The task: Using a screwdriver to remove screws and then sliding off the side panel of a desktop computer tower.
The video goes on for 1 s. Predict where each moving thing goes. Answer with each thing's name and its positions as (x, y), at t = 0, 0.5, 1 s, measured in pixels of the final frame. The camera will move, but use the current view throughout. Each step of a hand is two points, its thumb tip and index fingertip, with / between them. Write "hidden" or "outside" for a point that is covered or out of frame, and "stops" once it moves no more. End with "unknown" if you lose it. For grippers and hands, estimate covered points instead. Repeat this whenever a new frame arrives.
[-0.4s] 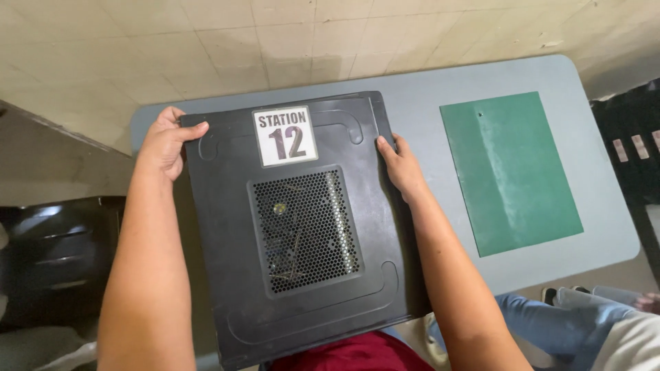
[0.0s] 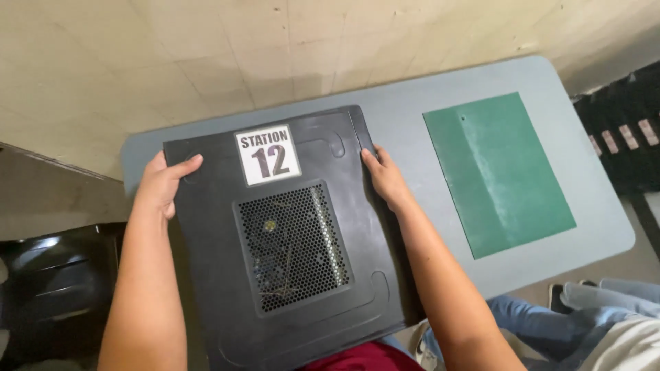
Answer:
black computer side panel with Station 12 label: (292, 245) (283, 245) (280, 254)
left hand: (195, 159)/(181, 152) (188, 170)/(175, 155) (179, 170)/(171, 158)
right hand: (366, 149)/(372, 148) (367, 147)/(374, 144) (385, 184)/(376, 179)

